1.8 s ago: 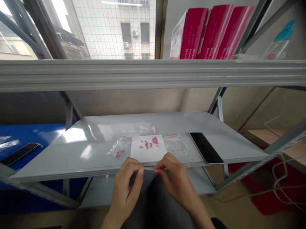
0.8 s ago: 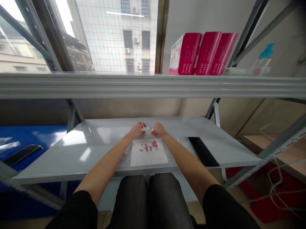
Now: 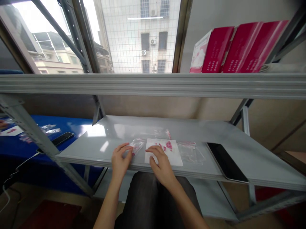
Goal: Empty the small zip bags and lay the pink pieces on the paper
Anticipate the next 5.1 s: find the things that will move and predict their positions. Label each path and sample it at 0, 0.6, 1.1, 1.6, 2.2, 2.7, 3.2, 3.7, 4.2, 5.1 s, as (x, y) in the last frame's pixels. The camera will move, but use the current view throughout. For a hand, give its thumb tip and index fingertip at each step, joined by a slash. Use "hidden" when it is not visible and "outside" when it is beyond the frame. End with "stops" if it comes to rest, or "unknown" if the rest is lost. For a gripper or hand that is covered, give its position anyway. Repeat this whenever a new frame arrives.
small clear zip bag: (136, 147) (160, 186) (162, 192) (164, 193) (164, 194) (160, 196) (166, 210) (166, 195) (152, 158) (149, 140)
left hand: (131, 149)/(133, 148) (145, 180)/(151, 180) (166, 192)/(162, 205) (161, 193)/(159, 203) (169, 208)/(165, 181) (165, 199)/(166, 182) (167, 196)/(175, 196) (168, 203)/(171, 180) (155, 163)/(154, 147) (149, 146)/(154, 138)
right hand: (150, 156)/(145, 153) (172, 187)/(170, 195) (157, 204)/(163, 207) (165, 192)/(171, 202) (170, 194)/(172, 200) (173, 188)/(172, 187) (172, 194)/(168, 203) (173, 192)/(170, 201) (179, 181)/(172, 171) (170, 175)/(164, 171)

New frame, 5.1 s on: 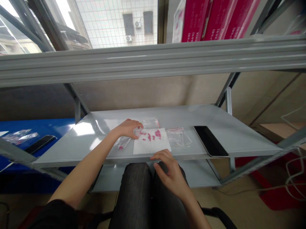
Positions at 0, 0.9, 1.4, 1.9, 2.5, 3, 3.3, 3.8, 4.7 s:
small clear zip bag: (137, 132) (138, 133) (143, 168) (143, 172) (151, 171) (153, 177) (154, 178) (153, 179) (156, 180)
left hand: (138, 137)/(143, 129) (141, 138)/(143, 127) (146, 176)/(144, 157) (146, 177)/(142, 160) (151, 180)/(149, 163) (150, 176)/(151, 182) (151, 179)/(152, 185) stops
right hand: (157, 164)/(151, 161) (160, 166)/(150, 161) (160, 173)/(155, 173) (161, 174)/(154, 173) (154, 175)/(152, 174) (159, 182)/(155, 178) (159, 179)/(156, 181) (159, 180)/(157, 183) (164, 176)/(162, 184)

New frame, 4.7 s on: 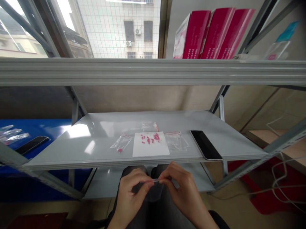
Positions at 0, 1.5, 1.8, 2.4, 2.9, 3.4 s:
small clear zip bag: (156, 181) (151, 125) (149, 121) (149, 120) (149, 120) (150, 125)
left hand: (151, 181)/(153, 185) (148, 121)/(146, 121) (147, 118)/(146, 115) (146, 120)/(144, 112) (147, 117)/(145, 114) (122, 134)/(122, 128)
right hand: (163, 178)/(161, 185) (152, 118)/(153, 118) unknown

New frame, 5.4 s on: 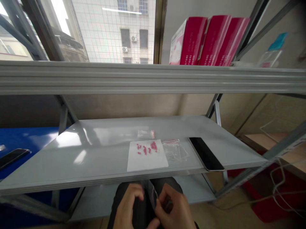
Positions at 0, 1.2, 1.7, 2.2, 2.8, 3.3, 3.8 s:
small clear zip bag: (153, 195) outside (127, 160) (128, 146) (130, 147) (132, 146) (140, 163)
left hand: (154, 220)/(147, 192) (145, 210)/(157, 203) (131, 172)/(134, 152) (130, 155)/(135, 142) (130, 155)/(135, 143) (131, 153)/(136, 142) (142, 168)/(136, 151)
right hand: (155, 202)/(161, 205) (153, 208)/(144, 216) (150, 175)/(144, 174) (141, 176)/(136, 168) (142, 176)/(136, 168) (142, 177)/(136, 168) (144, 172)/(146, 162)

